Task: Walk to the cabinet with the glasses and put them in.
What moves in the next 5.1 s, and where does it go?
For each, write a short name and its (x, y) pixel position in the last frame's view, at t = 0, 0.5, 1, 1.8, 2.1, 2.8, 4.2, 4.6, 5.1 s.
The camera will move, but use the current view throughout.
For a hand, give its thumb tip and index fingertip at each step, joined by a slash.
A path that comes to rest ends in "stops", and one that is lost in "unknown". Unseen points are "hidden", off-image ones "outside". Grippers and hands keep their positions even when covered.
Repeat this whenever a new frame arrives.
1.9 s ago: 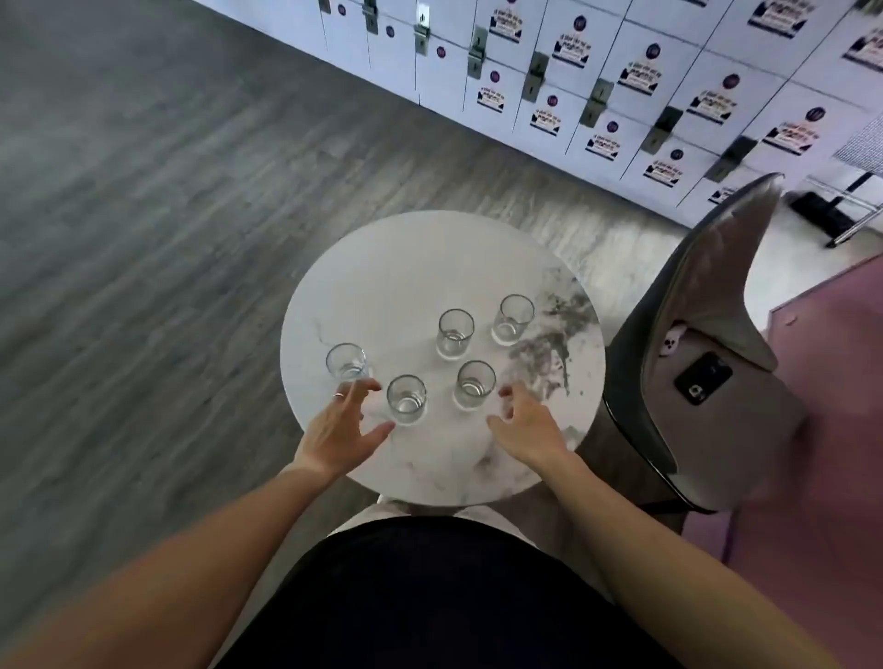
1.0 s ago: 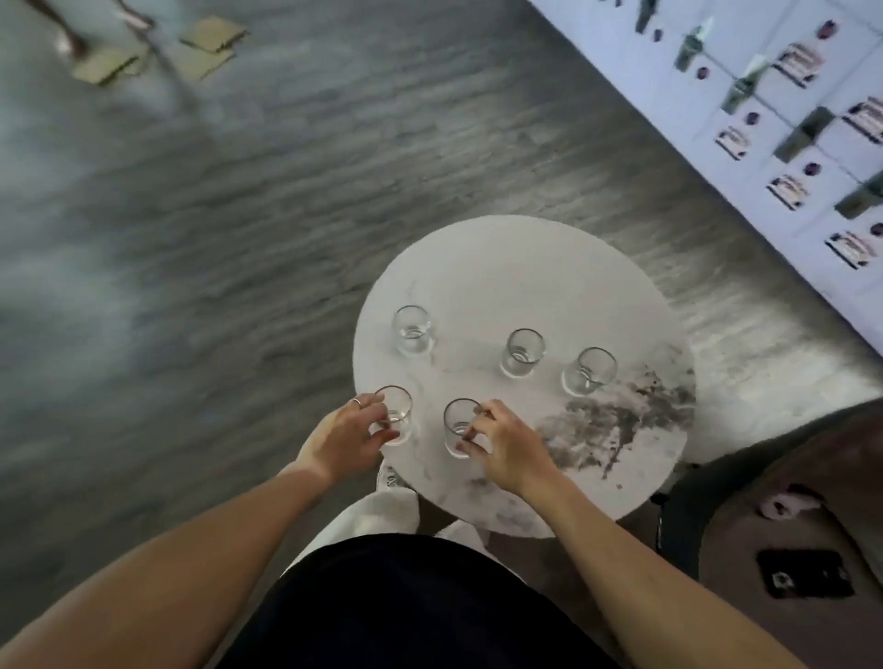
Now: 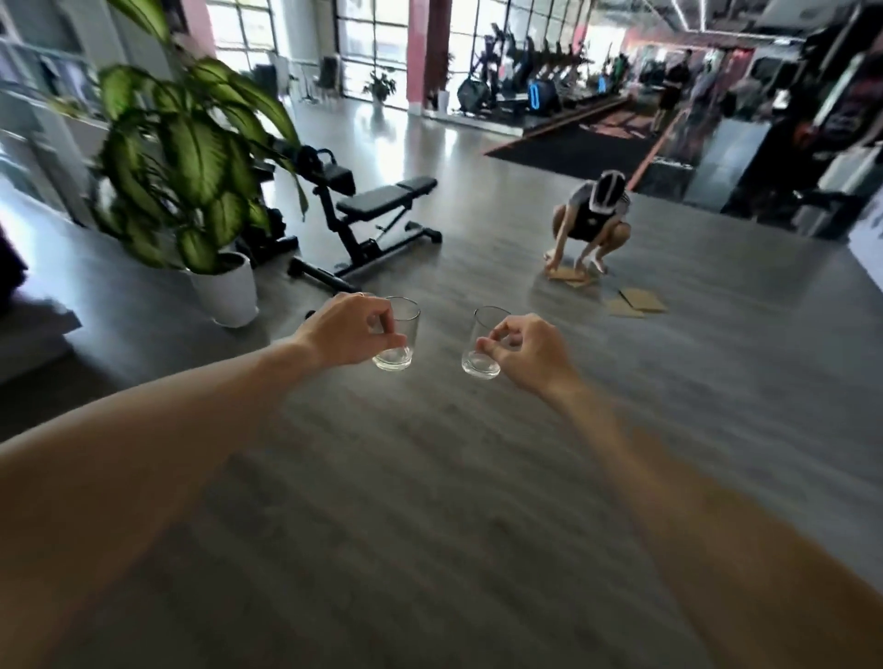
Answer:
clear drinking glass: (396, 334) (209, 259) (44, 181) outside outside outside outside outside outside
clear drinking glass: (486, 343) (302, 244) (143, 176) outside outside (2, 91) outside outside outside
left hand: (404, 344)/(387, 337) (224, 267)/(207, 263) (54, 185)/(31, 190) outside outside outside outside outside outside
right hand: (477, 345)/(488, 347) (293, 243)/(306, 245) (134, 175)/(147, 175) outside outside outside/(6, 93) outside outside outside

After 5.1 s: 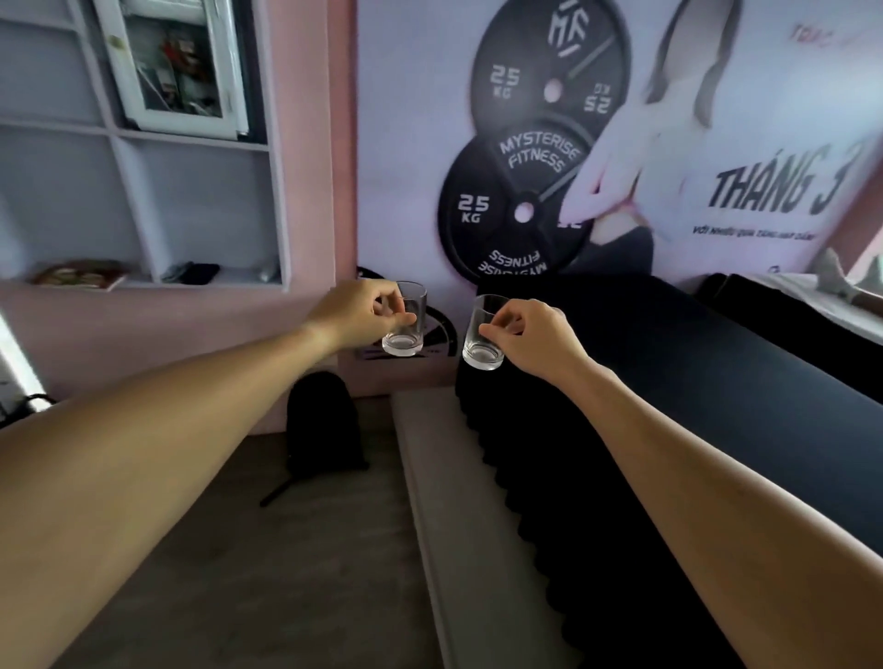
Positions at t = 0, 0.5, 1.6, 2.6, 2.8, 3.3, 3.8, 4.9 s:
clear drinking glass: (404, 319) (349, 242) (212, 165) outside outside outside stops
clear drinking glass: (486, 332) (410, 255) (257, 174) (35, 97) (11, 80) outside outside outside
left hand: (415, 323)/(400, 319) (359, 246)/(350, 244) (214, 172)/(203, 172) outside outside outside outside outside
right hand: (483, 328)/(493, 333) (406, 252)/(413, 256) (250, 176)/(258, 178) (26, 101)/(36, 103) (1, 82)/(13, 86) outside outside outside

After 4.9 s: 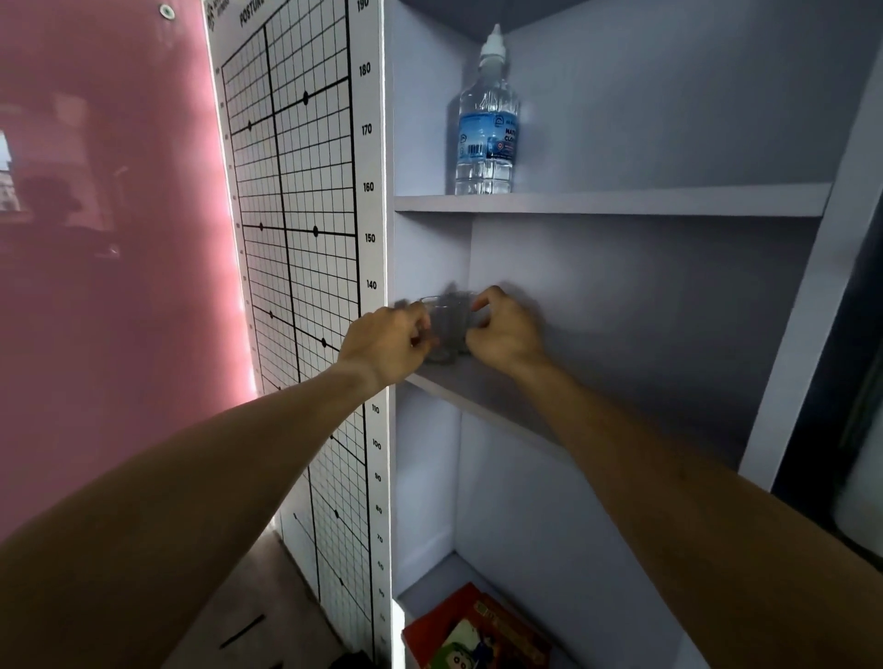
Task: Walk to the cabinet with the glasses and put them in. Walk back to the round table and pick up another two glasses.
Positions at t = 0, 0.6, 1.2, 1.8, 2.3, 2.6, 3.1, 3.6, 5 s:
clear drinking glass: (439, 328) (420, 356) hidden hidden hidden hidden hidden hidden hidden
clear drinking glass: (473, 324) (455, 353) hidden hidden hidden hidden hidden hidden hidden
left hand: (432, 336)/(424, 328) (186, 624)/(172, 623) unknown
right hand: (476, 335)/(468, 312) (279, 571)/(275, 566) outside outside outside outside outside outside outside

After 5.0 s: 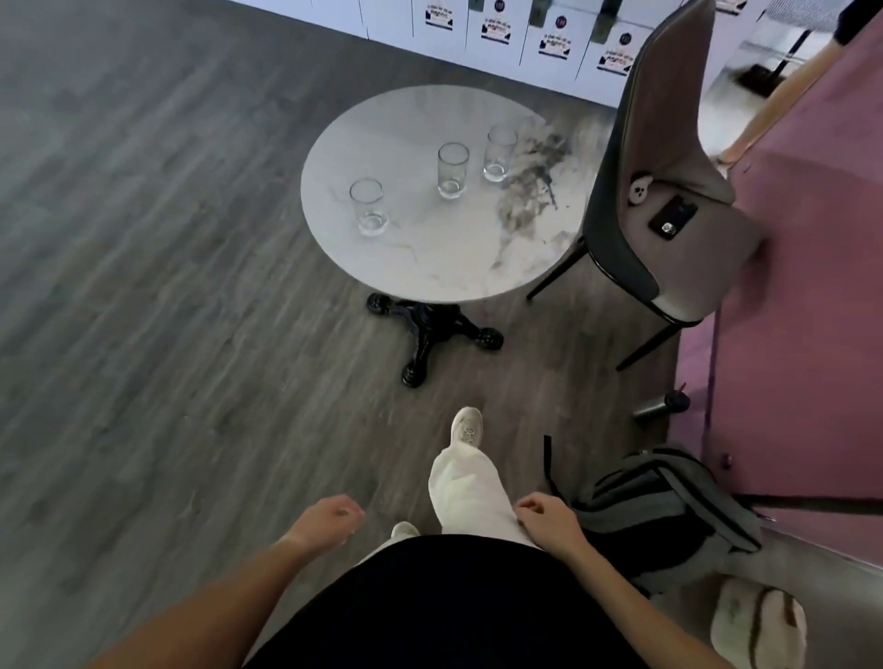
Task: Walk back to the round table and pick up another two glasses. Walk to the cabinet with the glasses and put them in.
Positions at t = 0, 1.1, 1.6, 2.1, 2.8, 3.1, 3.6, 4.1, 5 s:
clear drinking glass: (368, 207) (368, 207) (369, 205) (350, 69) outside outside outside hidden hidden
clear drinking glass: (453, 170) (453, 170) (452, 169) (419, 40) outside outside outside hidden hidden
left hand: (360, 515)/(360, 524) (379, 215)/(373, 200) (377, 211)/(369, 213) (354, 63)/(342, 66) outside outside unknown
right hand: (514, 513)/(510, 517) (468, 185)/(467, 165) (452, 172)/(455, 178) (417, 36)/(426, 44) outside outside outside unknown

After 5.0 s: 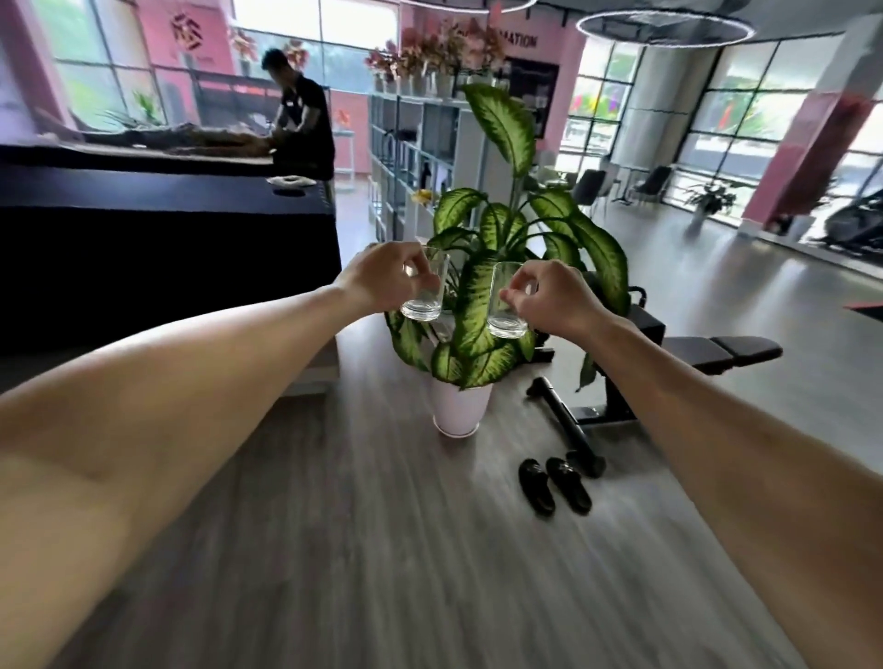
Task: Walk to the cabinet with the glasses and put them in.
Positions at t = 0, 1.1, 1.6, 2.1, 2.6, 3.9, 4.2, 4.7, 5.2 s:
clear drinking glass: (425, 284) (380, 179) (346, 171) (285, 145) (208, 142) outside outside outside outside
clear drinking glass: (509, 299) (424, 179) (387, 170) (318, 149) (240, 143) outside outside outside outside
left hand: (440, 283)/(426, 279) (387, 177)/(379, 177) (352, 169)/(345, 169) (291, 145)/(285, 144) (213, 141)/(205, 141) outside outside outside outside
right hand: (498, 294)/(509, 296) (420, 176)/(423, 177) (383, 166)/(385, 169) (315, 148)/(318, 149) (236, 143)/(239, 142) outside outside outside outside

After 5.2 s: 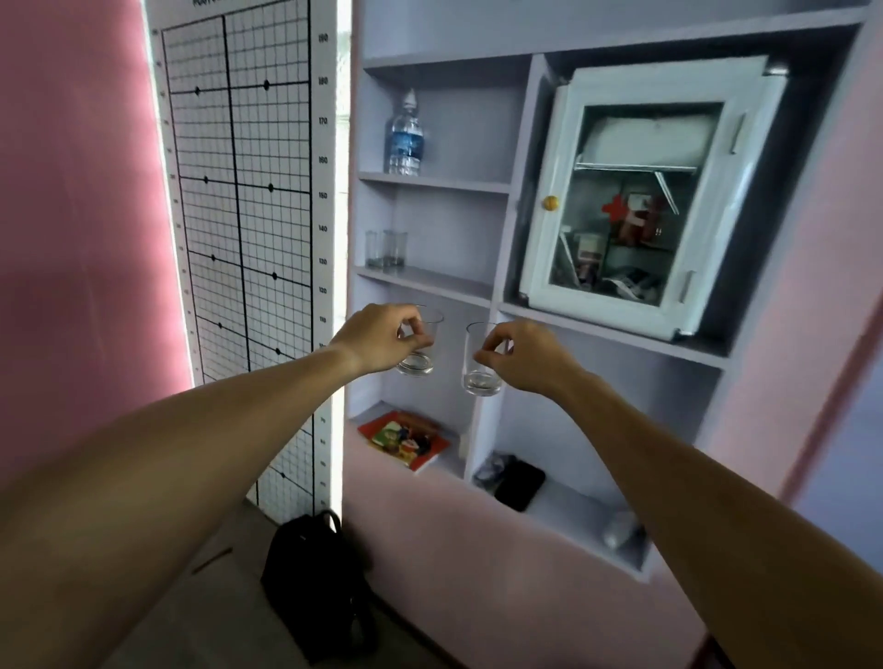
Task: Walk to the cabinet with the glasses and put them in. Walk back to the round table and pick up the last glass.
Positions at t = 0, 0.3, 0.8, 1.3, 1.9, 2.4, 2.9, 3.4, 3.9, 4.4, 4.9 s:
clear drinking glass: (418, 341) (386, 280) (389, 253) (406, 251) (400, 248) (402, 249) (403, 249) (404, 249) (403, 247) hidden hidden
clear drinking glass: (483, 359) (434, 284) (422, 254) (425, 254) (422, 250) (418, 249) (420, 247) (424, 247) (421, 246) hidden hidden
left hand: (433, 342)/(421, 340) (397, 284)/(387, 283) (395, 254)/(387, 255) (409, 249)/(400, 247) (405, 248)/(386, 232) (407, 261)/(384, 232) (407, 260)/(377, 243) (403, 266)/(384, 257) (344, 301)/(330, 298) (163, 355)/(153, 356) outside
right hand: (475, 354)/(482, 357) (429, 283)/(436, 287) (420, 254)/(423, 257) (419, 252)/(421, 251) (418, 257)/(428, 241) (412, 265)/(415, 249) (409, 265)/(410, 250) (408, 261)/(411, 247) (387, 278)/(401, 281) (237, 347)/(239, 348) (218, 626)/(225, 631)

